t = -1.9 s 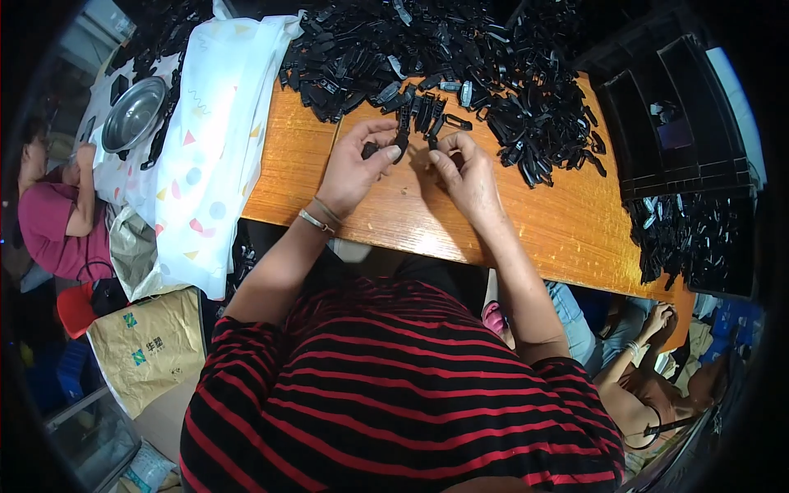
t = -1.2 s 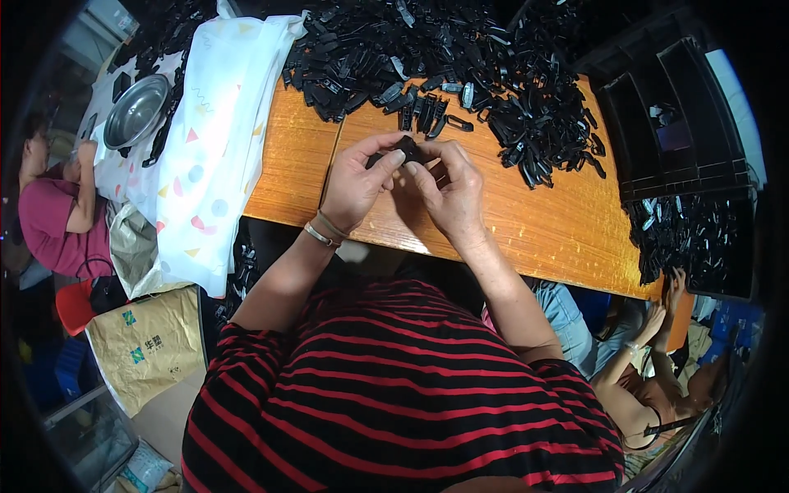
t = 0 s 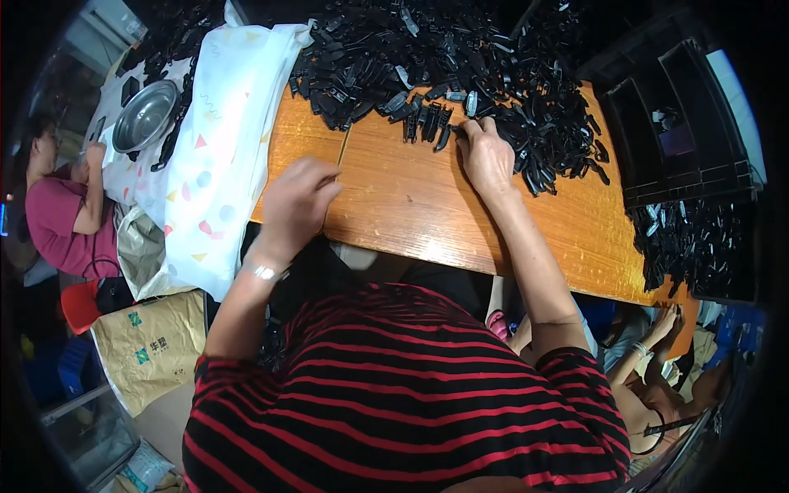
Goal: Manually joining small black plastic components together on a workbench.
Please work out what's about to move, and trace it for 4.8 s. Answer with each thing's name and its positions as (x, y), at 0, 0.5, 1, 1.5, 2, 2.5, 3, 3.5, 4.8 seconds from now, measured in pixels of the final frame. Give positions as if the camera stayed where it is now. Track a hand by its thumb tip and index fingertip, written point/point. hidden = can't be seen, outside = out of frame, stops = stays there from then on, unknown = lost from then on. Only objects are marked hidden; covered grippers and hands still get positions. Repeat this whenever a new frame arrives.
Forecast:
black slotted plastic lever: (461, 131) (450, 165) (444, 181) (429, 156) (423, 168) (406, 192) hidden hidden hidden
black plastic clip body: hidden hidden (384, 145) (410, 150) (410, 158) (400, 190) (396, 172) (392, 156) hidden
black plastic clip body: (411, 128) (411, 128) (411, 128) (411, 128) (411, 128) (411, 128) (414, 147) (422, 149) (422, 179)
black slotted plastic lever: (441, 138) (441, 138) (441, 138) (441, 138) (441, 138) (441, 138) (446, 145) (451, 150) (436, 185)
left hand: (339, 183)/(334, 173) (392, 119)/(391, 113) (381, 148)/(377, 138) (404, 158)/(408, 144) (409, 171)/(415, 157) (401, 172)/(408, 186) (420, 153)/(400, 139) (417, 157)/(415, 150) (409, 159)/(417, 178)
right hand: (461, 140)/(467, 128) (455, 171)/(454, 165) (450, 188)/(451, 177) (427, 167)/(433, 152) (415, 179)/(423, 166) (386, 203)/(399, 182) (433, 145)/(451, 150) (442, 160)/(454, 153) (394, 194)/(415, 161)

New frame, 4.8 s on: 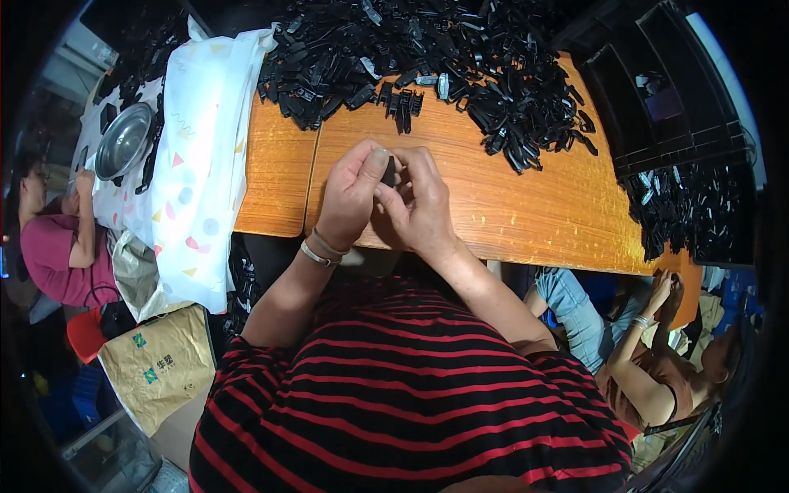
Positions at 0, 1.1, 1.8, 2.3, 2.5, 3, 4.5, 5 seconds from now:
black slotted plastic lever: hidden (462, 146) (444, 176) (434, 152) (427, 143) (421, 151) (384, 177) hidden
black plastic clip body: hidden hidden hidden (397, 136) (411, 143) (411, 146) (379, 175) hidden
black slotted plastic lever: hidden (403, 145) (403, 145) (403, 145) (403, 145) (403, 145) (403, 145) (407, 163)
left hand: (382, 150)/(394, 169) (390, 136)/(398, 125) (402, 136)/(389, 129) (395, 139)/(394, 125) (405, 147)/(408, 132) (405, 157)/(410, 137) (383, 147)/(391, 163) (399, 108)/(388, 92)
right hand: (372, 187)/(389, 152) (464, 155)/(469, 137) (452, 183)/(453, 172) (435, 164)/(441, 153) (428, 156)/(434, 141) (421, 164)/(427, 149) (383, 186)/(395, 163) (410, 165)/(414, 155)

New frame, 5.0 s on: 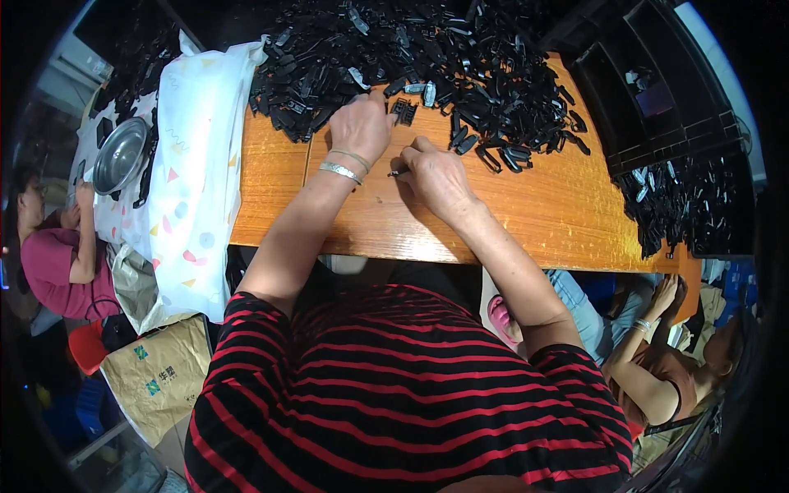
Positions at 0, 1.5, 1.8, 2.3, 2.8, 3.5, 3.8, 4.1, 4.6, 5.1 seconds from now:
black slotted plastic lever: (399, 171) (425, 149) (419, 154) (397, 182) (343, 213) hidden hidden hidden hidden hidden
black plastic clip body: hidden (407, 151) (407, 149) (392, 177) (341, 210) hidden hidden hidden hidden hidden
black plastic clip body: hidden hidden hidden hidden hidden (411, 164) (402, 181) (406, 179) (403, 163) (394, 161)
left hand: (390, 117)/(379, 102) (405, 158)/(409, 142) (405, 159)/(408, 143) (390, 159)/(404, 169) (333, 180)/(350, 203) (255, 288)/(248, 282) (344, 228)/(332, 233) (408, 182)/(387, 180) (401, 174)/(398, 169) (390, 170)/(394, 155)
right hand: (403, 174)/(405, 163) (425, 161)/(429, 144) (417, 165)/(423, 149) (387, 189)/(407, 161) (363, 213)/(373, 187) (425, 173)/(426, 154) (418, 176)/(419, 160) (426, 163)/(428, 153) (410, 176)/(413, 163) (413, 173)/(416, 159)

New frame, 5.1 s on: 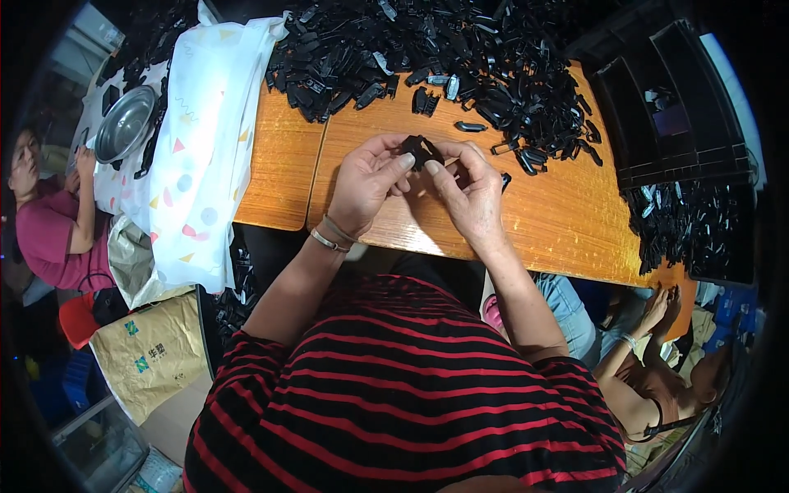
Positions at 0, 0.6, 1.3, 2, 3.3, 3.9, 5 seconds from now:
black slotted plastic lever: (430, 150) (415, 175) hidden hidden hidden hidden hidden
black plastic clip body: (419, 101) (419, 101) (422, 97) (425, 110) (435, 138) (430, 148) hidden
black slotted plastic lever: (470, 127) (470, 127) (464, 130) (462, 134) (450, 145) (441, 159) hidden
left hand: (407, 158)/(412, 144) (405, 163)/(413, 154) (425, 104)/(415, 111) (423, 110)/(416, 102) (429, 144)/(434, 130) (432, 155)/(438, 140) (423, 112)/(438, 110)
right hand: (430, 164)/(434, 150) (408, 184)/(419, 163) (453, 138)/(459, 125) (457, 137)/(465, 128) (445, 155)/(453, 140) (430, 166)/(442, 150) (496, 185)/(508, 168)

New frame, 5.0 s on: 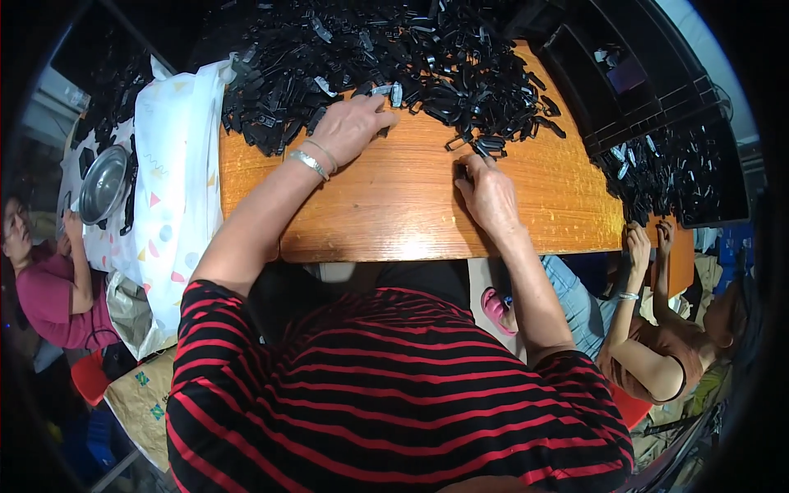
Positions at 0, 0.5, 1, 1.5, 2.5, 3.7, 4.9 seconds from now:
black plastic clip body: hidden (374, 147) (360, 160) (370, 179) (287, 228) hidden hidden
black plastic clip body: (383, 128) (408, 145) (400, 151) (400, 157) (310, 240) hidden hidden
black slotted plastic lever: (469, 176) (435, 145) (408, 157) (404, 165) (312, 245) hidden hidden
black slotted plastic lever: hidden hidden hidden hidden hidden (365, 162) (394, 177)
left hand: (375, 124)/(388, 119) (404, 146)/(407, 131) (394, 158)/(397, 140) (404, 173)/(401, 142) (307, 219)/(314, 225) (274, 296)/(269, 297) (320, 152)/(329, 144)
right hand: (460, 179)/(469, 160) (442, 158)/(449, 152) (407, 169)/(414, 149) (404, 175)/(416, 160) (348, 213)/(350, 183) (379, 158)/(371, 147) (399, 186)/(401, 173)

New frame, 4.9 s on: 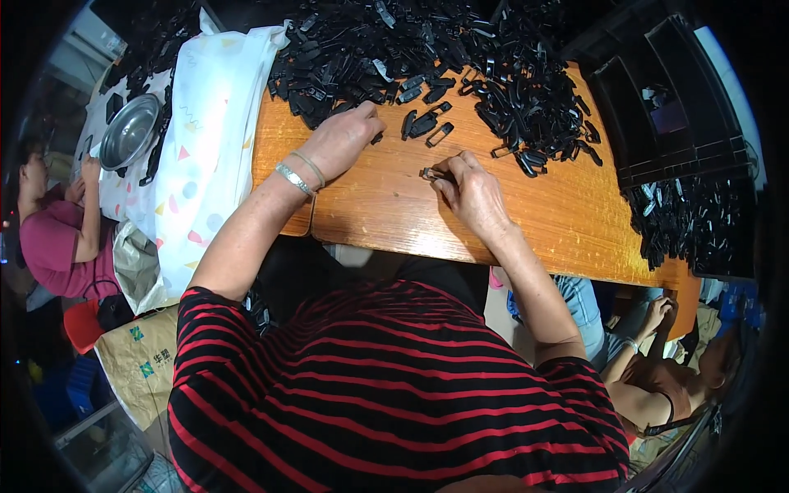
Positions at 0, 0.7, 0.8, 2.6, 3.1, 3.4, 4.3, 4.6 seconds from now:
black slotted plastic lever: (435, 174) (424, 149) (424, 149) hidden hidden hidden hidden hidden
black plastic clip body: (376, 136) (411, 144) (411, 144) hidden (365, 157) stops
black plastic clip body: hidden hidden hidden (409, 162) (390, 150) (386, 148) (380, 144) (388, 147)
black slotted plastic lever: hidden hidden hidden hidden hidden hidden (416, 127) (407, 142)
left hand: (366, 134)/(376, 129) (407, 147)/(412, 132) (407, 148)/(412, 132) (407, 171)/(411, 154) (386, 153)/(386, 142) stops
right hand: (439, 183)/(444, 171) (422, 159)/(427, 144) (422, 159)/(427, 144) (417, 160)/(426, 155) (430, 128)/(428, 116) (429, 124)/(427, 111) (417, 138)/(422, 125) (408, 152)/(414, 133)

